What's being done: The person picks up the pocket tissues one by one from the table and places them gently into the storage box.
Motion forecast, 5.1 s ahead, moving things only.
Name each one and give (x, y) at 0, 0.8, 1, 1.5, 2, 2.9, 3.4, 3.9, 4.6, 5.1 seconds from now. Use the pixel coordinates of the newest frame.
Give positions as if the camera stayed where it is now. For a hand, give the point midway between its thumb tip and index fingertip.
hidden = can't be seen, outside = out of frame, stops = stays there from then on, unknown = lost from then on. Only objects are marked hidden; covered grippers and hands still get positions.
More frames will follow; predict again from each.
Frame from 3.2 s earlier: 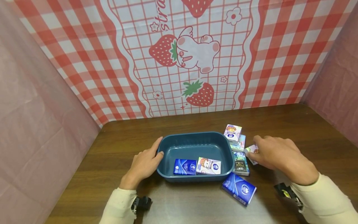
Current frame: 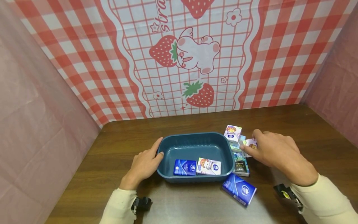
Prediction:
white and purple cartoon tissue pack: (250, 147) (247, 145) (246, 144) (243, 143) (243, 142) (241, 140) (239, 141) (235, 142) (229, 143) (227, 144)
right hand: (250, 144) (247, 142) (246, 142) (244, 139) (243, 139) (240, 138) (238, 137) (235, 138) (229, 139) (226, 141)

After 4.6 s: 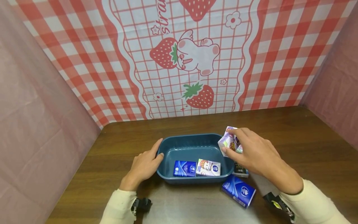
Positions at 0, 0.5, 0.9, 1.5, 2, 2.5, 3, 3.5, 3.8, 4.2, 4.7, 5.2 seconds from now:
white and purple cartoon tissue pack: (229, 144) (227, 145) (223, 147) (217, 148) (215, 150) (215, 150) (215, 150) (215, 150) (211, 152) stops
right hand: (229, 140) (225, 142) (222, 145) (216, 148) (213, 149) (214, 150) (214, 151) (214, 152) (216, 151) (217, 152) (219, 150) (224, 146)

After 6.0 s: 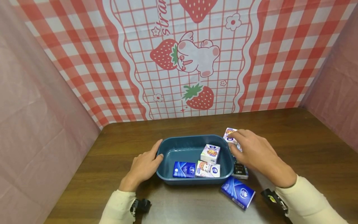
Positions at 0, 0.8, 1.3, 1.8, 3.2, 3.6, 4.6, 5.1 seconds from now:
right hand: (231, 142) (233, 142) (234, 143) (234, 143) (236, 143) (237, 143) stops

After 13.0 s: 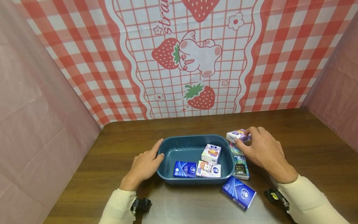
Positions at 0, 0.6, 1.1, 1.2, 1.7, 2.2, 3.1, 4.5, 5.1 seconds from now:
white and purple cartoon tissue pack: (238, 136) (238, 136) (237, 135) (237, 135) (237, 135) (236, 135) (230, 134) (212, 143) (206, 146)
right hand: (243, 138) (243, 138) (243, 137) (243, 137) (242, 137) (241, 137) (237, 138) (218, 146) (213, 149)

